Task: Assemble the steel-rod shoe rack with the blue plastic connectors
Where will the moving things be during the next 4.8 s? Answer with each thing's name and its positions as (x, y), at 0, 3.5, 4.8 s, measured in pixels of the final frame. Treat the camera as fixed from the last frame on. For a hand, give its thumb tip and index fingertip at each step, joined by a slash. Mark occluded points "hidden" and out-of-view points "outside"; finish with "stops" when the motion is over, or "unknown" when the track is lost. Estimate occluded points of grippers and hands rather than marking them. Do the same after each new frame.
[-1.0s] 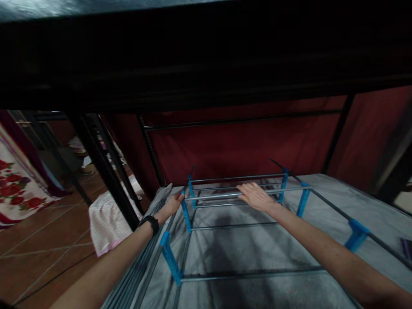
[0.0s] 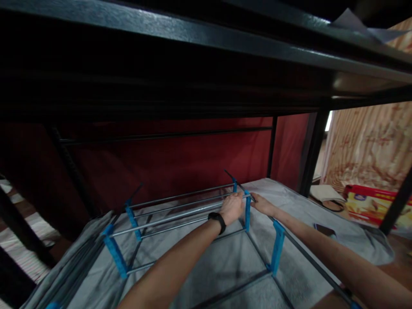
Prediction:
left hand: (243, 203)/(244, 195) (242, 202)/(241, 204) (221, 212)/(216, 212)

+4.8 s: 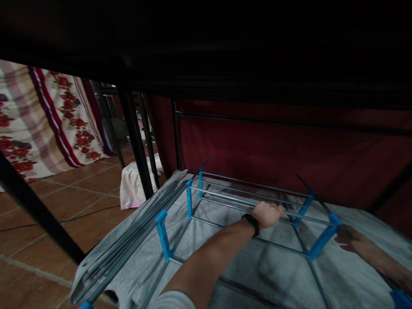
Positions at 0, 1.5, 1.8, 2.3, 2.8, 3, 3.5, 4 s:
left hand: (285, 216)/(278, 213) (283, 218)/(276, 210) (262, 209)/(262, 206) (260, 208)/(260, 207) (264, 209)/(260, 207) (264, 208)/(260, 207) (263, 207)/(260, 207) (248, 213)/(262, 202)

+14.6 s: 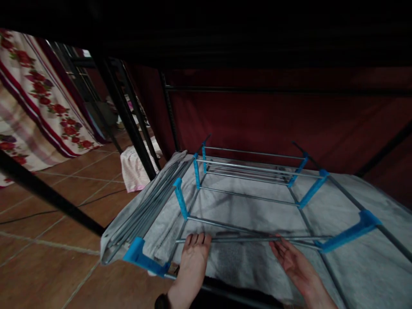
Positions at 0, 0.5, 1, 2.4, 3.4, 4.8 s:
steel rod: (250, 239) (249, 232) (256, 234) (258, 236) (266, 226) (270, 200)
left hand: (197, 246)/(208, 239) (190, 231)/(200, 221) (201, 228)/(211, 224) (213, 226)/(221, 223) (213, 221)/(216, 212) (220, 211)/(220, 201)
right hand: (281, 240)/(279, 239) (277, 235)/(273, 232) (284, 239)/(279, 235) (277, 240)/(274, 236) (274, 229)/(272, 228) (264, 196)/(263, 197)

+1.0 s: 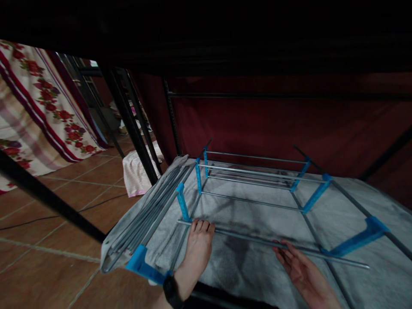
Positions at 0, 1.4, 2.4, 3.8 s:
steel rod: (261, 241) (262, 243) (270, 232) (274, 206)
left hand: (204, 235)/(214, 230) (216, 231)/(224, 229) (216, 226)/(218, 217) (223, 216)/(222, 205)
right hand: (289, 246)/(284, 242) (282, 247)/(279, 243) (278, 236)/(277, 234) (267, 201)/(267, 202)

